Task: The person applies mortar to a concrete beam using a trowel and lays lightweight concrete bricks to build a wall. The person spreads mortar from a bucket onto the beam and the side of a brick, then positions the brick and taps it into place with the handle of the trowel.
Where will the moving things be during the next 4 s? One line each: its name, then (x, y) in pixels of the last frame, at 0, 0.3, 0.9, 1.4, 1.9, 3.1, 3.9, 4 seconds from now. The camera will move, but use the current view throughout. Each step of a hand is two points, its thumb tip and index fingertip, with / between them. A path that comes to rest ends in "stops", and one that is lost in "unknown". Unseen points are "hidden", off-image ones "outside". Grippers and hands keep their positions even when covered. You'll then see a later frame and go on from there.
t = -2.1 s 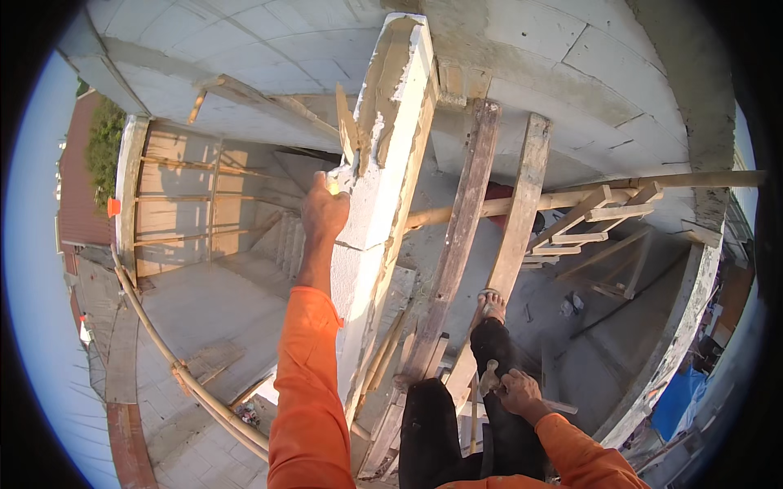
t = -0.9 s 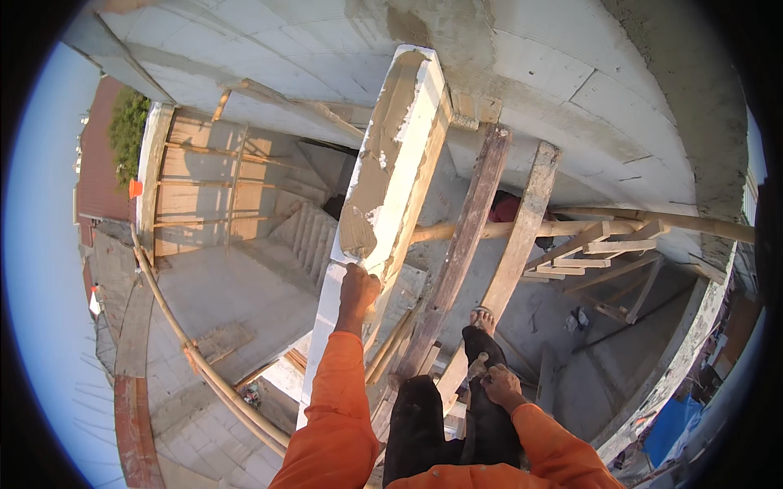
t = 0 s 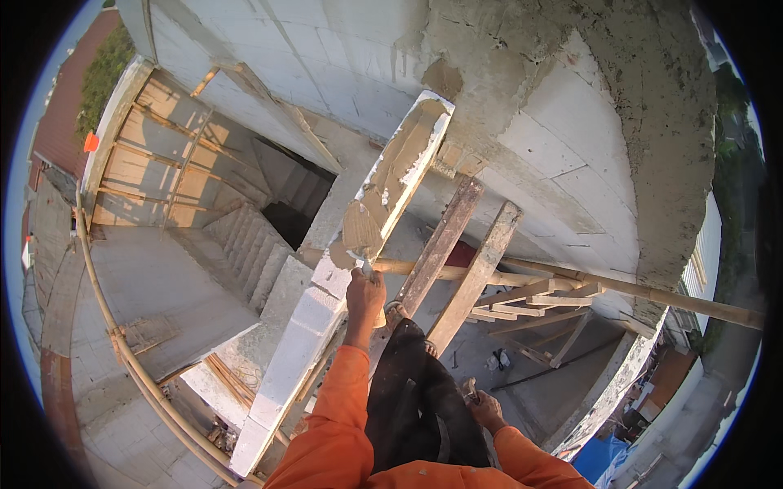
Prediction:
steel trowel with wooden handle: (363, 242) (371, 237) (401, 211) (444, 120) (439, 123) (402, 210) (428, 265) (428, 269)
small metal hammer: (470, 391) (463, 376) (473, 348) (497, 334) (502, 328) (510, 319) (508, 325) (506, 326)
left hand: (378, 272)/(363, 273) (387, 266)/(370, 268) (435, 237)/(423, 234) (471, 142)/(465, 142) (459, 145)/(451, 144) (425, 234)/(412, 243) (449, 273)/(437, 276) (447, 279)/(435, 282)
right hand: (466, 403)/(474, 398) (461, 389)/(470, 383) (477, 360)/(486, 357) (502, 344)/(508, 341) (507, 339)/(513, 335) (516, 329)/(520, 324) (513, 338)/(519, 328) (511, 338)/(518, 328)

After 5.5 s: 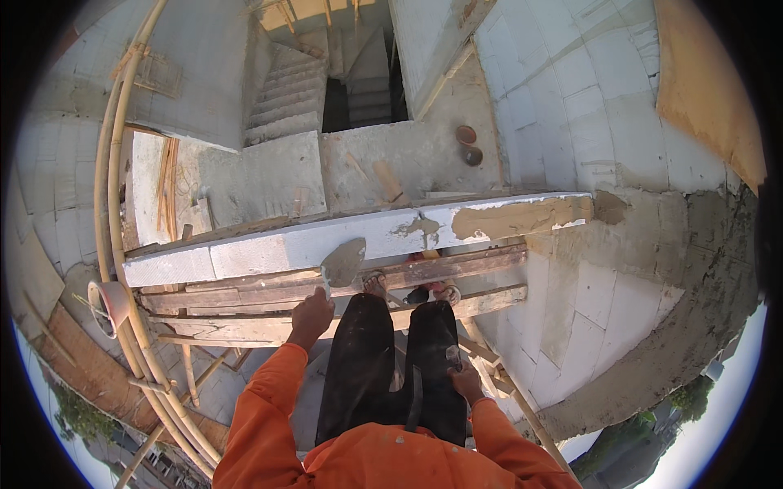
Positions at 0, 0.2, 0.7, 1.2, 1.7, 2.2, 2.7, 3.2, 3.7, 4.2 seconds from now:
steel trowel with wooden handle: (338, 270) (338, 260) (376, 257) (246, 225) (263, 224) (359, 205) (380, 202) (271, 223) (313, 218) (398, 203)
small metal hammer: (454, 359) (458, 364) (454, 350) (408, 260) (388, 248) stops
left hand: (333, 303)/(321, 299) (330, 305)/(319, 296) (354, 296)/(346, 282) (242, 244)/(228, 233) (254, 215)/(249, 217) (326, 201)/(333, 195) (352, 183)/(357, 183) (247, 205)/(254, 203) (281, 209)/(287, 205) (367, 196)/(375, 191)
right hand: (447, 369)/(458, 365) (446, 365)/(453, 364) (449, 356)/(455, 357) (406, 271)/(415, 268) (388, 261)/(397, 251) stops

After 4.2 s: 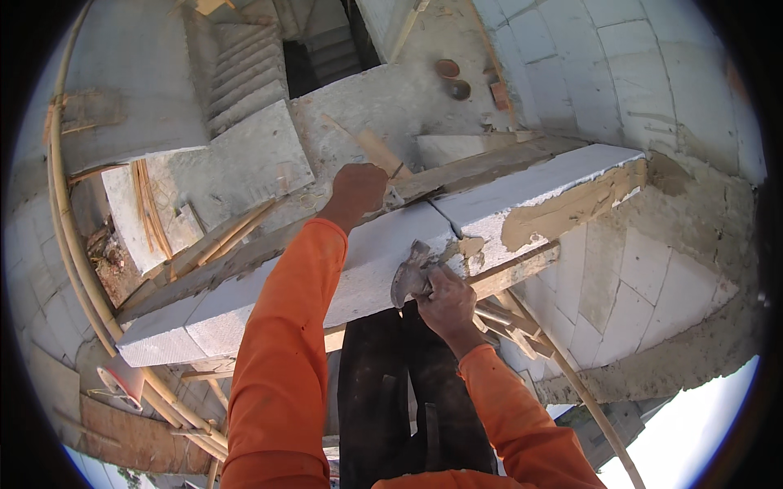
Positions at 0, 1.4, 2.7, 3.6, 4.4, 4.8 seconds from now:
steel trowel with wooden handle: (410, 197) (310, 378) (178, 280) (234, 262) (254, 269) (280, 248)
small metal hammer: (412, 274) (451, 240) (457, 250) (474, 258) (457, 262) (459, 259)
left hand: (364, 197)/(373, 185) (339, 413)/(328, 403) (160, 310)/(158, 299) (204, 268)/(209, 257) (223, 268)/(227, 262) (248, 243)/(257, 234)
right hand: (415, 293)/(426, 278) (442, 259)/(457, 234) (452, 276)/(464, 253) (470, 281)/(474, 252) (452, 285)/(462, 256) (452, 284)/(466, 254)

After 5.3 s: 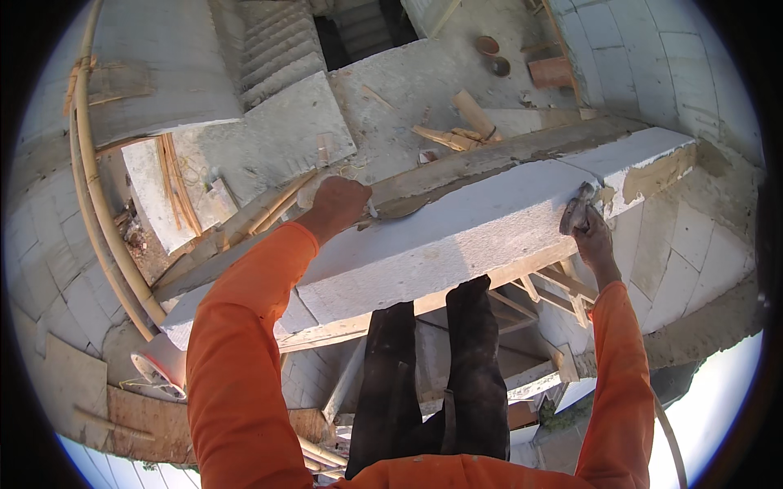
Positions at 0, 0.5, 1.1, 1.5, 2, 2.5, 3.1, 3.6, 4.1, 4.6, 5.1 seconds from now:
steel trowel with wooden handle: (387, 209) (271, 252) (273, 297) (259, 324) (259, 309) (265, 323) stops
small metal hammer: (576, 210) (579, 211) (578, 207) (574, 199) (569, 192) (557, 282) (350, 356) (350, 308) (364, 300) hidden hidden
left hand: (354, 202)/(356, 199) (244, 248)/(249, 240) (223, 302)/(228, 297) (242, 355)/(235, 350) (238, 332)/(233, 316) (370, 376)/(362, 361) (361, 376)/(353, 370) (359, 321)/(349, 312) (366, 341)/(354, 331) (410, 383)/(415, 360) (405, 315)/(417, 308)
right hand: (571, 230)/(580, 204) (572, 229)/(584, 204) (575, 226)/(581, 203) (570, 218)/(580, 197) (567, 213)/(576, 191) (537, 279)/(542, 274) (490, 291)/(505, 258) (480, 256)/(505, 206) (496, 263)/(506, 239) (471, 392)/(475, 376) (504, 343)/(524, 332)

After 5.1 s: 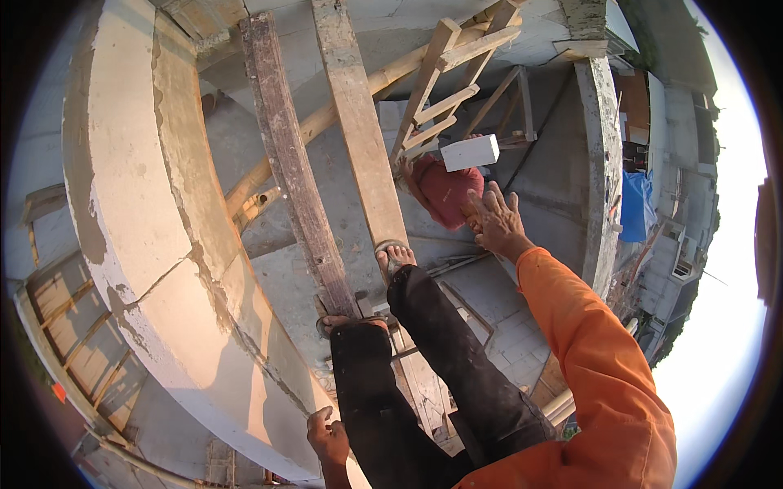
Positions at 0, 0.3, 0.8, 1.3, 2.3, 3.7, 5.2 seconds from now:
cut white lightweight concrete brick: (470, 153) (456, 172) (437, 174) (430, 204) (349, 211) (342, 212) (342, 212)
left hand: (332, 425)/(330, 412) (313, 394)/(310, 386) (325, 400)/(320, 390) (354, 377)/(340, 367) (308, 229)/(287, 232) (427, 446)/(397, 429) (491, 441)/(486, 434)
right hand: (480, 235)/(474, 194) (465, 203)/(439, 163) (470, 198)/(442, 167) (485, 231)/(480, 153) (401, 220)/(402, 196) (476, 424)/(461, 381) (464, 331)/(441, 312)

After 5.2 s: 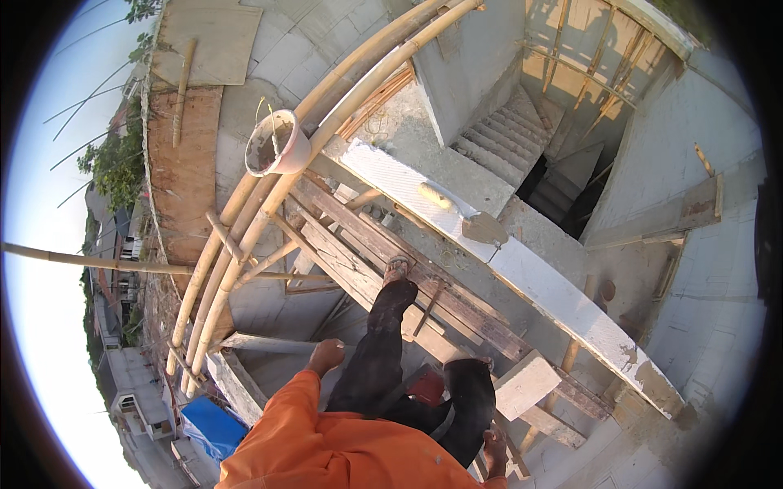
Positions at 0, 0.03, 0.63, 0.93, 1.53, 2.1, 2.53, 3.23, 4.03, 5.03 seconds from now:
steel trowel with wooden handle: (470, 220) (470, 220) (470, 220) (470, 220) (470, 220) (470, 220) (470, 220) (464, 221) (472, 289) (567, 288)
pink mortar bucket: (278, 145) (278, 145) (273, 126) (287, 144) (272, 148) (405, 268) (481, 324) (494, 419) (502, 484) outside
left hand: (339, 350)/(342, 345) (337, 342)/(340, 337) (282, 156)/(279, 154) (265, 110)/(264, 115) (225, 145)/(223, 155) (345, 269)/(341, 277) (497, 383)/(498, 366) (435, 212)/(441, 204) (427, 297)/(429, 281) (524, 294)/(531, 280)
right hand: (486, 434)/(491, 425) (483, 431)/(490, 423) (433, 384)/(437, 382) (408, 368)/(411, 368) (407, 376)/(412, 372) (391, 337)/(425, 332) (435, 382)/(467, 383) (473, 457)/(480, 461) outside outside

